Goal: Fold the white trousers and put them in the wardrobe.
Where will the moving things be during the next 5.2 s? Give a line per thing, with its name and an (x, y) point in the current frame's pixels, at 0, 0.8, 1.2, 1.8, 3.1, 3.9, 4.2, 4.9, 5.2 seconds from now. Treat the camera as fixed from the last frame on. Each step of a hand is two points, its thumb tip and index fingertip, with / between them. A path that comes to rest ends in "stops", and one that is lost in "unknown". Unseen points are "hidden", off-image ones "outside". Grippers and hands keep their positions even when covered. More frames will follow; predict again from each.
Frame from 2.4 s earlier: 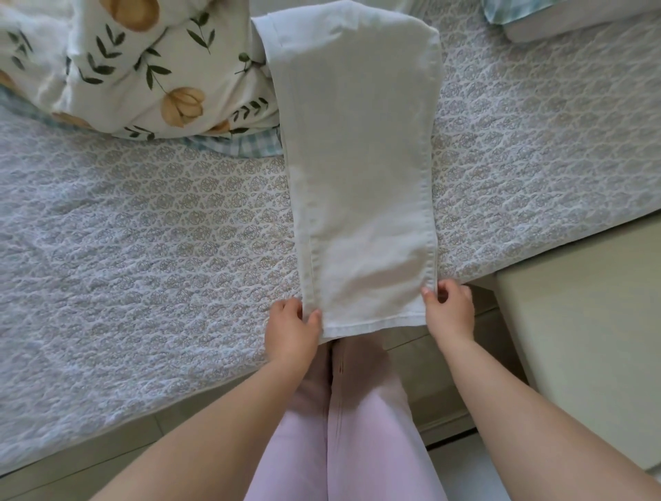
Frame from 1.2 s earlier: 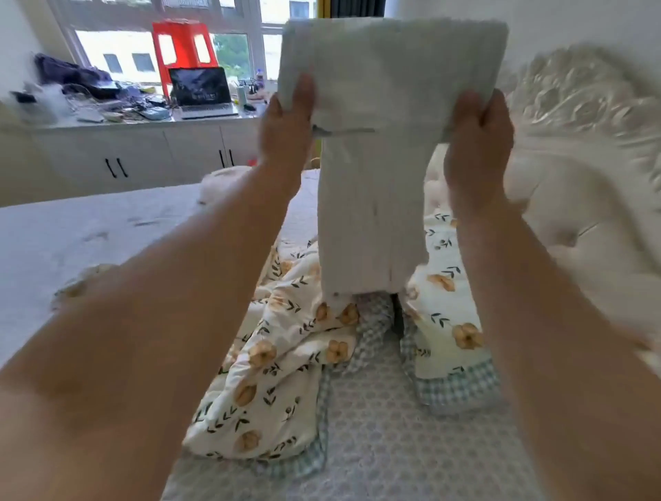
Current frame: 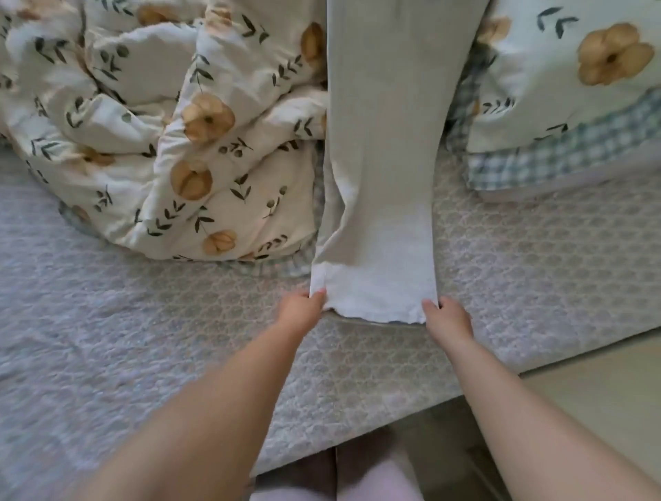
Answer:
white trousers: (390, 93) (381, 198) (381, 207) (382, 221) (387, 222) (390, 228) (384, 223) (389, 237) (387, 231)
left hand: (321, 287)/(319, 299) (345, 292)/(325, 283) (330, 247)/(325, 235) (363, 337)/(349, 292) (350, 351)/(353, 354) (354, 366)/(359, 368) (349, 311)/(338, 291) (348, 365)/(349, 361) (346, 329)/(346, 326)
right hand: (425, 298)/(423, 310) (442, 315)/(450, 316) (443, 294)/(445, 305) (429, 350)/(439, 311) (445, 349)/(436, 344) (450, 365)/(451, 369) (433, 306)/(440, 293) (450, 345)/(459, 355) (447, 322)/(454, 332)

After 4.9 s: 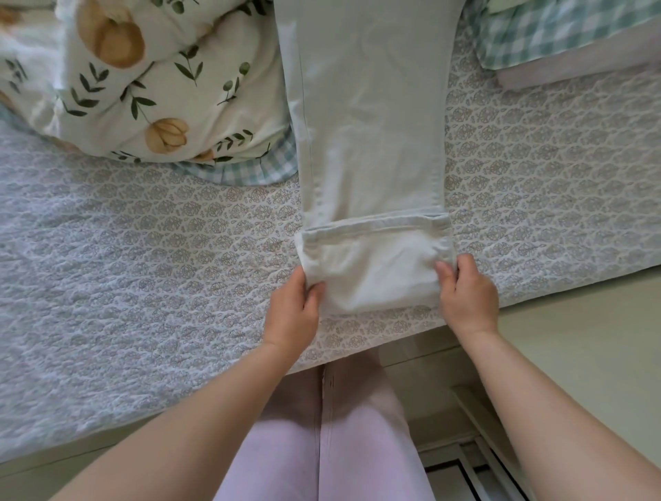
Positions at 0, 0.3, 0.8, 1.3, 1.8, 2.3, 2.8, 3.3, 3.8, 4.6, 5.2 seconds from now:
white trousers: (370, 114) (369, 110) (368, 116) (372, 122) (372, 122) (372, 122) (373, 93) (370, 85) (368, 125) (370, 125) (372, 117)
left hand: (317, 279)/(320, 276) (318, 240)/(318, 237) (326, 288)/(316, 292) (345, 252)/(324, 216) (316, 259)/(337, 232) (312, 275)/(335, 227) (313, 176)/(318, 192) (309, 191)/(307, 181) (308, 241)/(302, 245) (313, 192)/(300, 194) (287, 160)/(290, 175)
right hand: (441, 262)/(450, 274) (440, 236)/(448, 250) (445, 266)/(453, 275) (435, 255)/(455, 227) (439, 259)/(421, 226) (440, 266)/(423, 229) (436, 172)/(436, 174) (440, 179)/(451, 186) (422, 231)/(431, 244) (428, 199)/(439, 206) (448, 165)/(454, 183)

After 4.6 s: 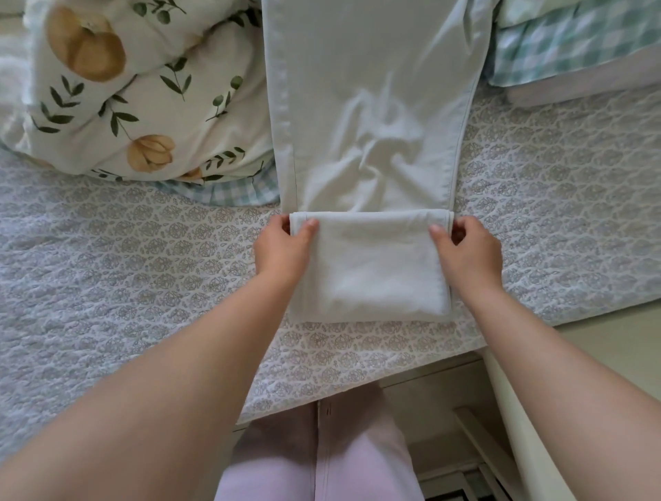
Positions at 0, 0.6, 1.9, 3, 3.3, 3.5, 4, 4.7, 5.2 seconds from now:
white trousers: (372, 145) (373, 137) (371, 93) (369, 142) (368, 150) (367, 156) (364, 165) (369, 150) (370, 163)
left hand: (309, 214)/(296, 215) (282, 179)/(285, 194) (313, 301)/(325, 294) (309, 274)/(281, 242) (300, 287)/(286, 280) (292, 287)/(275, 290) (282, 242)/(247, 238) (269, 153)/(263, 169) (312, 260)/(314, 232)
right hand: (434, 222)/(445, 228) (454, 185)/(460, 205) (428, 311)/(403, 286) (413, 293)/(424, 276) (419, 298)/(431, 299) (420, 292)/(439, 300) (441, 256)/(463, 254) (494, 165)/(495, 169) (412, 253)/(415, 219)

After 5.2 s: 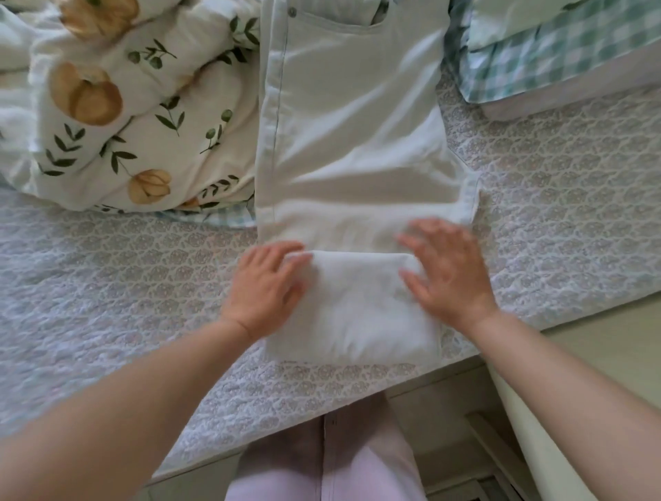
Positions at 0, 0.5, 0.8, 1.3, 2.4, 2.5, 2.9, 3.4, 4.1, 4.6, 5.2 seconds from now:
white trousers: (359, 176) (359, 176) (360, 182) (361, 242) (362, 217) (362, 217) (362, 217) (361, 243) (375, 284) (370, 277) (372, 279)
left hand: (308, 279)/(308, 251) (318, 342)/(322, 290) (304, 331)/(321, 308) (295, 386)/(304, 382) (346, 327)/(331, 261) (349, 354)/(338, 280) (295, 335)/(305, 280) (280, 330)/(295, 327) (284, 223)/(294, 208) (343, 273)/(336, 231) (294, 268)/(258, 269)
right hand: (403, 266)/(404, 234) (419, 353)/(404, 303) (402, 335)/(393, 304) (414, 405)/(415, 400) (377, 335)/(386, 275) (386, 375)/(388, 306) (443, 340)/(415, 299) (456, 345)/(436, 332) (450, 236)/(454, 217) (387, 262)/(395, 224) (429, 264)/(496, 258)

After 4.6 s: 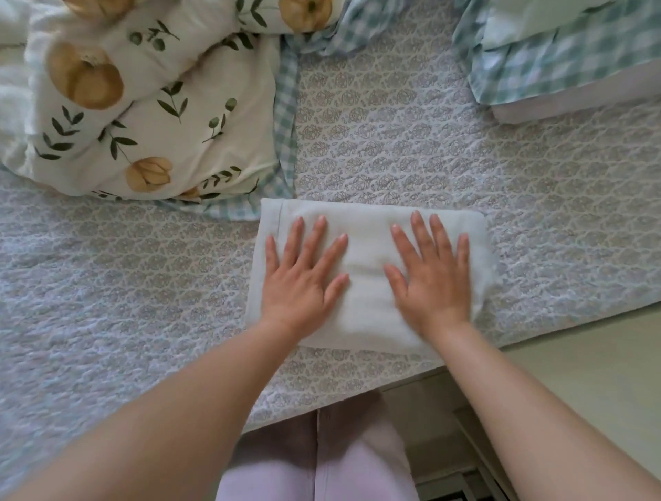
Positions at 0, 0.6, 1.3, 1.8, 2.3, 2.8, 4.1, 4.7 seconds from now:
white trousers: (370, 277) (371, 278) (404, 264) hidden hidden hidden hidden hidden
left hand: (343, 272)/(338, 230) (294, 265)/(257, 263) (323, 221)/(319, 235) unknown
right hand: (387, 263)/(397, 224) (429, 267)/(496, 264) (471, 276)/(452, 276) unknown

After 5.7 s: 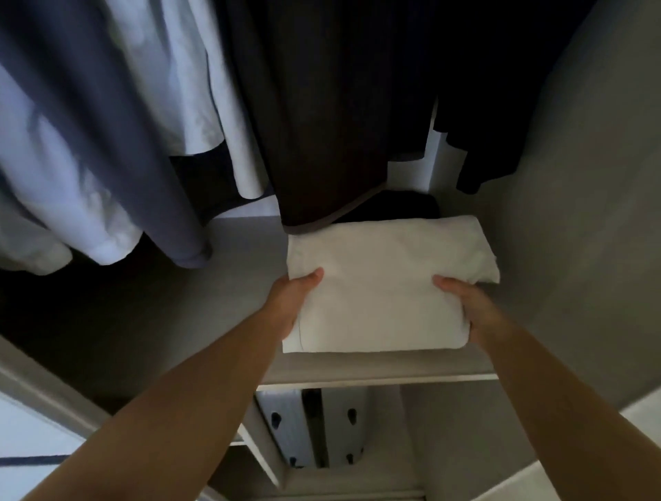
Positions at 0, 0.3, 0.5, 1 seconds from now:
white trousers: (384, 286) (396, 254) (399, 234) (397, 246)
left hand: (324, 271)/(322, 272) (339, 237)/(333, 247) (348, 219)/(348, 229) (361, 235)/(338, 221)
right hand: (430, 281)/(432, 275) (449, 225)/(443, 230) (448, 210)/(443, 212) (441, 233)/(468, 229)

